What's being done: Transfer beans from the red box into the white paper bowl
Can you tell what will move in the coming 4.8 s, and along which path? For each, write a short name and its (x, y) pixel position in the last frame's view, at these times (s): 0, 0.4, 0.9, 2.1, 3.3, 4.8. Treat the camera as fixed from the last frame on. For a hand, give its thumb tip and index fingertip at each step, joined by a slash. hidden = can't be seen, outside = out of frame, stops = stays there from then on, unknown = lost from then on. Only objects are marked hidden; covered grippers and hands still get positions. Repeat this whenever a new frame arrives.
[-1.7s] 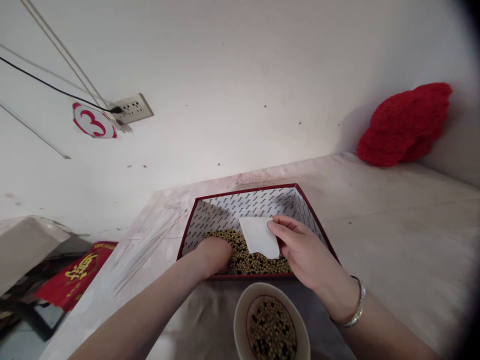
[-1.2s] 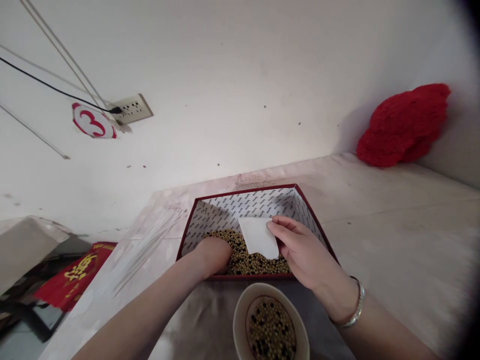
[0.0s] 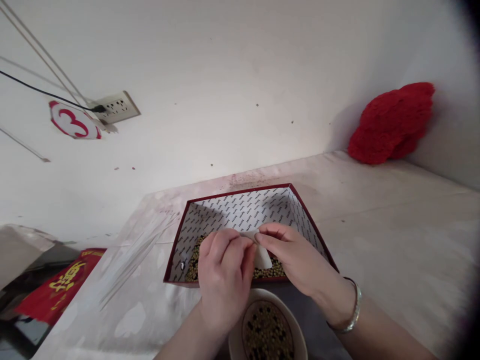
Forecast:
white tissue paper: (260, 252) (252, 242) (253, 237) (276, 216) (263, 224) (275, 217)
red box with patterned lining: (246, 235) (246, 235) (246, 235) (244, 224) (247, 224) (252, 224)
left hand: (246, 244)/(250, 242) (263, 312)/(263, 320) (221, 247)/(221, 249) (236, 278)/(240, 272) (235, 294)/(237, 296) (232, 254)/(236, 253)
right hand: (257, 236)/(261, 247) (260, 229)/(261, 239) (263, 224)/(260, 226) (290, 216)/(286, 224) (272, 216)/(274, 229) (287, 205)/(287, 209)

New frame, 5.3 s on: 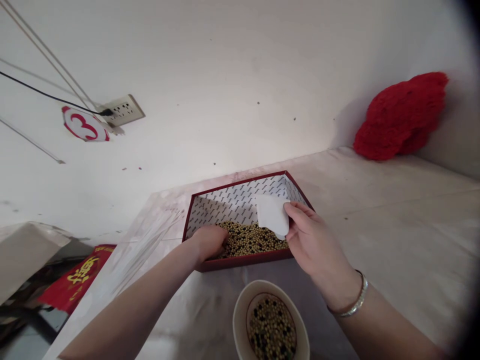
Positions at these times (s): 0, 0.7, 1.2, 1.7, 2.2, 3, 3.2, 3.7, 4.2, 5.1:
white tissue paper: (272, 214) (262, 225) (267, 244) (260, 227) (260, 223) (266, 220) (264, 220) (265, 240) (259, 231) (261, 228)
red box with patterned lining: (248, 220) (248, 220) (248, 220) (248, 220) (248, 220) (248, 220) (248, 220) (248, 220) (248, 220) (254, 235)
left hand: (227, 249)/(223, 243) (245, 233)/(247, 231) (253, 235)/(257, 232) (281, 322)/(268, 308) (224, 248)/(225, 243) (225, 248)/(226, 248) (228, 226)/(225, 233) (250, 235)/(257, 229) (250, 275)/(254, 277) (249, 297)/(245, 291)
right hand: (286, 202)/(282, 209) (269, 214)/(268, 218) (262, 227)/(264, 238) (269, 214)/(268, 220) (272, 212)/(269, 216) (278, 207)/(277, 209) (276, 208)/(274, 214) (262, 224)/(264, 234) (267, 218)/(265, 220) (271, 214)/(273, 219)

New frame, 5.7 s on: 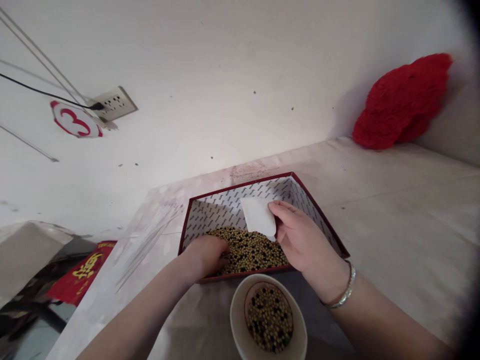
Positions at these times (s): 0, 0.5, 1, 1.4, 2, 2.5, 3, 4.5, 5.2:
white tissue paper: (259, 216) (258, 216) (258, 240) (251, 242) (248, 229) (254, 221) hidden (256, 239) (260, 239)
left hand: (225, 257)/(225, 257) (225, 258)/(222, 259) (239, 239)/(245, 230) (238, 236)/(244, 227) (242, 253)/(245, 253) (230, 240)/(233, 243) (230, 263)/(233, 259) (246, 234)/(250, 217) (245, 237)/(251, 217)
right hand: (269, 204)/(272, 210) (267, 204)/(269, 206) (253, 223)/(251, 227) (250, 227)/(253, 238) (257, 216)/(255, 218) (262, 210)/(263, 213) unknown

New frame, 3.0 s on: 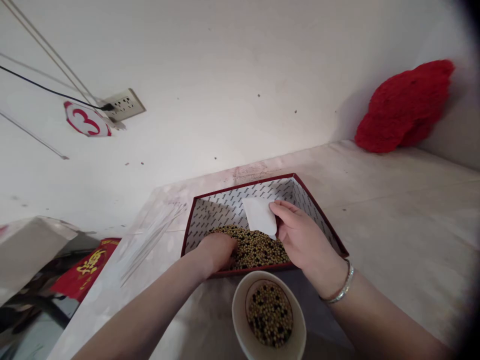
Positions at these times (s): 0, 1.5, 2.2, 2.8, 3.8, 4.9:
white tissue paper: hidden (258, 236) (261, 237) (261, 242) (255, 249) (271, 218)
left hand: (232, 260)/(234, 257) (248, 232)/(252, 215) (247, 234)/(253, 215) (245, 233)/(248, 231) (242, 233)/(246, 230) (255, 274)/(258, 279)

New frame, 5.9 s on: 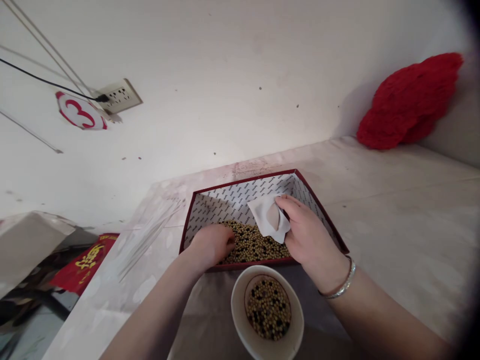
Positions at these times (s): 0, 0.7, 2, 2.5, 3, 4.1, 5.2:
white tissue paper: (269, 216) (266, 216) (251, 219) (257, 217) (259, 214) (256, 215) (253, 234)
left hand: (233, 244)/(233, 248) (231, 232)/(229, 239) (234, 224)/(240, 222) (244, 242)/(241, 248) (274, 335)/(265, 318) (226, 255)/(227, 256) (242, 227)/(248, 219)
right hand: (274, 198)/(280, 203) (271, 200)/(274, 205) (261, 208)/(264, 217) (266, 201)/(269, 208) (269, 200)/(271, 202) (268, 201)/(271, 208) (253, 221)/(252, 229)

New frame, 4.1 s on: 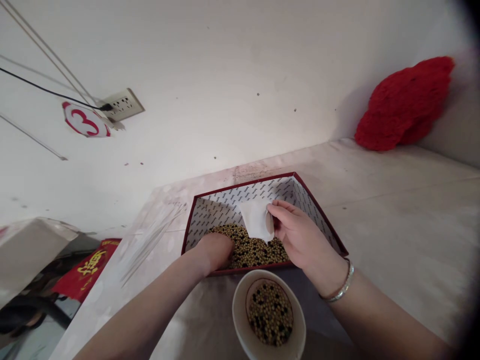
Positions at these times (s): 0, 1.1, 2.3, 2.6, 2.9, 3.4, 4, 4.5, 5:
white tissue paper: (256, 218) (253, 238) (250, 222) (250, 224) (251, 223) (255, 239) (249, 236) (249, 226) (251, 222)
small yellow bean: hidden hidden hidden hidden hidden (248, 223) (237, 223) hidden hidden
left hand: (227, 259)/(229, 260) (242, 230)/(247, 223) (229, 251)/(230, 248) (224, 260)/(227, 259) (228, 244)/(227, 247) (245, 230)/(248, 223) (234, 231)/(238, 229) (246, 261)/(247, 263) (228, 260)/(230, 259)
right hand: (267, 205)/(270, 211) (252, 224)/(251, 233) (259, 212)/(260, 218) (258, 213)/(261, 220) (259, 213)/(260, 219) (253, 224)/(260, 234) (253, 224)/(259, 235) (258, 216)/(259, 224) (262, 211)/(263, 219)

